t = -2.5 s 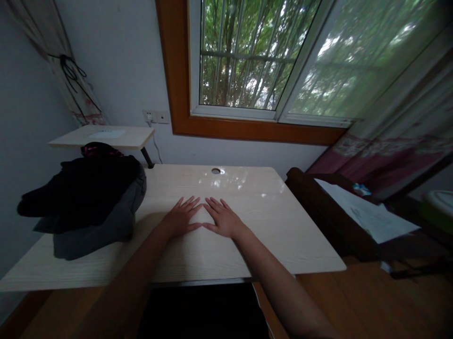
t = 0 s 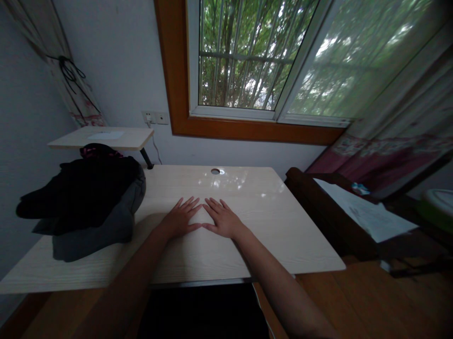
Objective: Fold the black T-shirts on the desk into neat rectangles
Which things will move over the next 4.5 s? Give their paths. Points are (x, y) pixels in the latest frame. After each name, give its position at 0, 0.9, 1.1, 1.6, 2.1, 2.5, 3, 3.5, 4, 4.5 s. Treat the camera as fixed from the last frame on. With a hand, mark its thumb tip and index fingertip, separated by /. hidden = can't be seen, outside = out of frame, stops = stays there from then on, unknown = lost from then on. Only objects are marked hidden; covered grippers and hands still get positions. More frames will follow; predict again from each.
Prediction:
black T-shirt with small white logo: (78, 201) (78, 201) (78, 201) (78, 201) (78, 201) (78, 201) (78, 201) (78, 201) (99, 203) (105, 207)
gray garment: (98, 237) (98, 237) (98, 237) (98, 237) (98, 237) (98, 237) (98, 237) (98, 237) (98, 237) (113, 240)

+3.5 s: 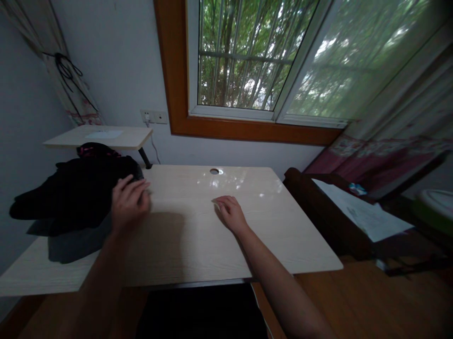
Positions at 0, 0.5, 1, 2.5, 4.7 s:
black T-shirt with pink lettering: (95, 165) (95, 168) (100, 170) (224, 195) (240, 189)
black T-shirt with small white logo: (72, 202) (97, 203) (104, 207) (163, 197) (102, 185)
gray garment: (85, 241) (85, 241) (111, 240) (102, 216) (88, 234)
left hand: (151, 195)/(156, 186) (107, 193)/(81, 172) (90, 185)/(76, 169) (209, 201)/(209, 185) (77, 184)/(61, 161)
right hand: (221, 204)/(215, 201) (221, 204)/(215, 202) (220, 205)/(214, 203) (232, 197)/(243, 183) (248, 195)/(261, 185)

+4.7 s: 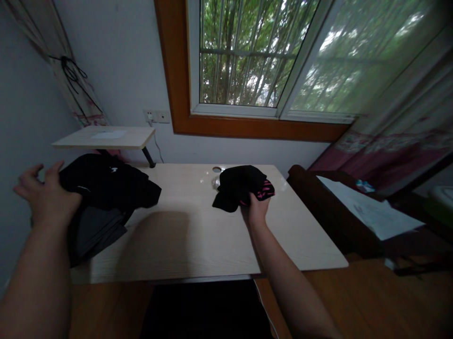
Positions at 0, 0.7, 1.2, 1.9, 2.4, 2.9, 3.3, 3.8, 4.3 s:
black T-shirt with pink lettering: (242, 186) (226, 188) (219, 192) (216, 197) (218, 198) (224, 192) (226, 202) (218, 212) (207, 221)
gray garment: (96, 231) (84, 232) stops
left hand: (85, 183)/(69, 161) (208, 222)/(210, 197) (184, 188)/(186, 185) (181, 193)/(184, 194) (167, 187)/(172, 189) (159, 183)/(161, 182) (164, 188)/(174, 188) (183, 188)/(183, 180) (200, 205)/(198, 198)
right hand: (251, 192)/(264, 182) (241, 194)/(246, 183) (248, 192)/(257, 186) (241, 197)/(250, 186) (252, 181)/(250, 183) (306, 175)/(303, 180) (295, 198)/(306, 193) (270, 204)/(272, 191) (243, 209)/(238, 196)

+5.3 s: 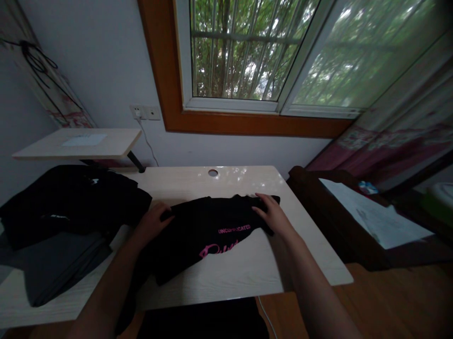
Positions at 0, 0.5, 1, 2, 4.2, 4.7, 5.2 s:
black T-shirt with pink lettering: (205, 233) (207, 235) (217, 241) (195, 236) (192, 205) (192, 208) (198, 212)
left hand: (172, 216)/(171, 214) (172, 216)/(170, 215) (187, 216)/(185, 216) (157, 229)/(159, 203) unknown
right hand: (255, 207)/(254, 197) (266, 209)/(263, 207) (311, 198)/(305, 197) (270, 214)/(268, 216) (202, 222)/(204, 202) (208, 218)/(203, 215) (229, 211)/(226, 203)

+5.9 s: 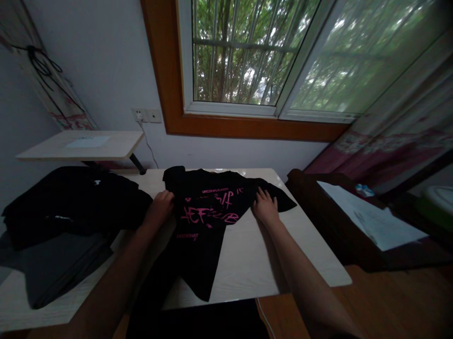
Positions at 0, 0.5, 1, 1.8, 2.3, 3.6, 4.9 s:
black T-shirt with pink lettering: (205, 217) (201, 217) (200, 219) (211, 234) (210, 236) (216, 260) (215, 258)
left hand: (171, 204)/(176, 203) (165, 208)/(168, 207) (174, 221)/(171, 208) (161, 219)/(169, 210) (174, 224)/(173, 230) (170, 255)/(173, 256) (161, 200)/(169, 191)
right hand: (255, 200)/(254, 192) (227, 220)/(228, 221) unknown

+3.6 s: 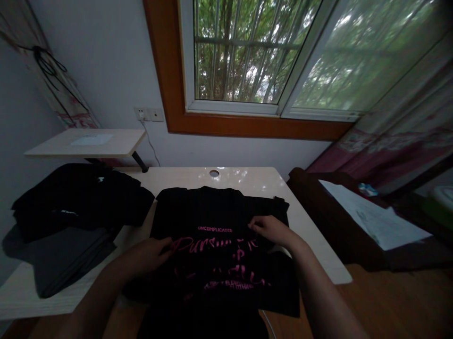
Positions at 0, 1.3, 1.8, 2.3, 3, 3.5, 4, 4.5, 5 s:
black T-shirt with pink lettering: (216, 256) (215, 254) (215, 252) (214, 245) stops
left hand: (171, 250)/(174, 251) (163, 197)/(170, 189) (181, 192)/(180, 192) (181, 184)/(183, 181) (191, 195)/(190, 184) (183, 195)/(183, 187) (182, 195)/(182, 188) (182, 196)/(182, 188) (184, 204)/(184, 193)
right hand: (250, 226)/(252, 231) (261, 202)/(260, 195) (259, 196)/(258, 195) (242, 185)/(240, 180) (242, 191)/(237, 187) (279, 205)/(281, 201) (279, 211)/(285, 204) (303, 212)/(305, 207) (249, 201)/(247, 195)

